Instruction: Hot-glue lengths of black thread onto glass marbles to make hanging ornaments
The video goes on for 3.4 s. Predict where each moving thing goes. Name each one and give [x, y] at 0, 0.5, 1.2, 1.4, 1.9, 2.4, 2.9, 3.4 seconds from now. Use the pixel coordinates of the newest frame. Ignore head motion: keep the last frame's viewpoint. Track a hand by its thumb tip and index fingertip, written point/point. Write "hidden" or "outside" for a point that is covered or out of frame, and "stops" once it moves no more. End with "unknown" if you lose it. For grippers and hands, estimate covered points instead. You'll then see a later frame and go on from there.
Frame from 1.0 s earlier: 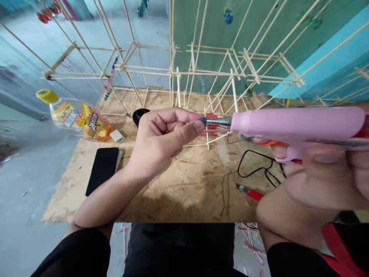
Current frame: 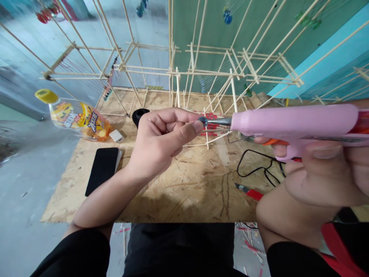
left hand: [221, 127]/[203, 126] [219, 130]/[203, 127] [219, 128]/[204, 127] [220, 131]/[205, 128] [217, 132]/[205, 129] [213, 127]/[203, 129] [217, 130]/[201, 127] [223, 129]/[203, 129]
right hand: [302, 144]/[287, 129] [306, 148]/[291, 128] [313, 134]/[291, 134] [303, 140]/[290, 134] [294, 139]/[289, 126] [296, 138]/[291, 142] [305, 146]/[289, 127] [303, 147]/[287, 131]

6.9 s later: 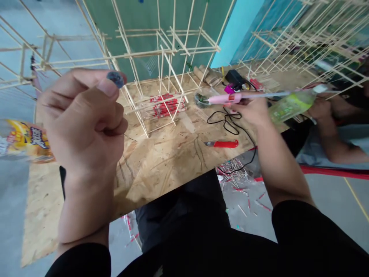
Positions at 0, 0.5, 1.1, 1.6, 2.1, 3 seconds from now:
pink hot glue gun: [229, 99] [212, 114] [208, 115] stops
blue glass marble with thread: [115, 79] [122, 85] [178, 118] [168, 105] [166, 97] [172, 103]
left hand: [115, 84]/[113, 87] [124, 87]/[120, 86] [185, 118]/[180, 119] [174, 99]/[175, 111] [170, 94]/[172, 101] [175, 98]/[181, 108]
right hand: [226, 99]/[234, 94] [209, 120]/[211, 118] [210, 137]/[212, 130] [170, 116]/[163, 104] [167, 112]/[170, 91] [172, 110]/[169, 102]

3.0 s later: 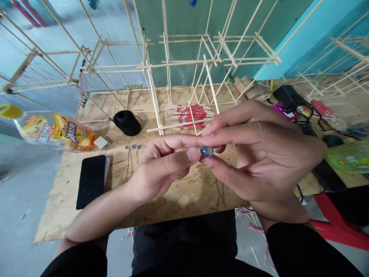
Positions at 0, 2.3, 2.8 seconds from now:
blue glass marble with thread: [206, 151] [161, 161] [163, 164]
left hand: [215, 151]/[217, 157] [161, 136]/[144, 126] [171, 139]/[160, 135]
right hand: [204, 156]/[203, 150] [177, 178]/[169, 155] [167, 178]/[163, 159]

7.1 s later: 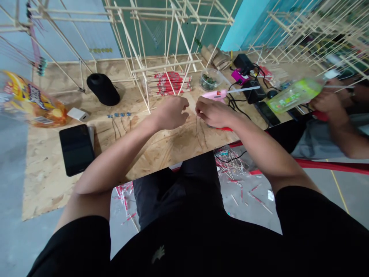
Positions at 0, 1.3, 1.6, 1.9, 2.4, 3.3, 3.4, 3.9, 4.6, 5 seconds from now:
white glass marble: hidden hidden hidden hidden hidden hidden hidden [219, 57] [207, 66] [195, 74]
short length of black thread: [196, 131] [209, 107] [202, 116] hidden hidden hidden hidden hidden [192, 77] [190, 77]
left hand: [186, 114]/[188, 111] [197, 108]/[197, 110] [200, 109]/[199, 112] [201, 109]/[199, 115] [196, 107]/[193, 114] [195, 110]/[193, 117] [195, 111]/[193, 118] [198, 106]/[197, 113] [196, 73]/[193, 78] [192, 73]/[192, 78]
right hand: [200, 115]/[197, 116] [222, 106]/[221, 107] [230, 79]/[227, 79] [215, 76]/[209, 77] [211, 80]/[203, 81] [215, 87]/[215, 83] [215, 86]/[216, 84] [216, 62]/[214, 56] [206, 68]/[202, 68] [192, 85]/[192, 70]

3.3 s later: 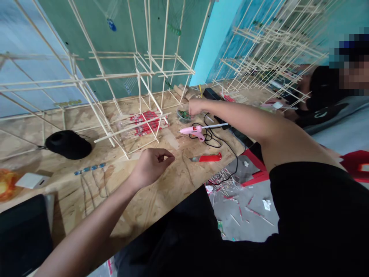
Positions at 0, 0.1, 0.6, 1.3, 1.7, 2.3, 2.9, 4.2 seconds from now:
white glass marble: hidden hidden [188, 107] [175, 136] [165, 141] [169, 147] stops
left hand: [174, 158]/[174, 163] [175, 158]/[174, 163] [176, 157]/[176, 162] [164, 145]/[164, 146] [161, 143]/[163, 145] [164, 148]/[168, 148] [179, 150]/[174, 150] [178, 150]/[171, 149]
right hand: [192, 119]/[192, 116] [192, 119]/[192, 116] [186, 112]/[184, 105] [174, 142]/[172, 134] [164, 151]/[162, 138] [165, 150]/[165, 144] [171, 151]/[169, 151] [200, 143]/[202, 136]

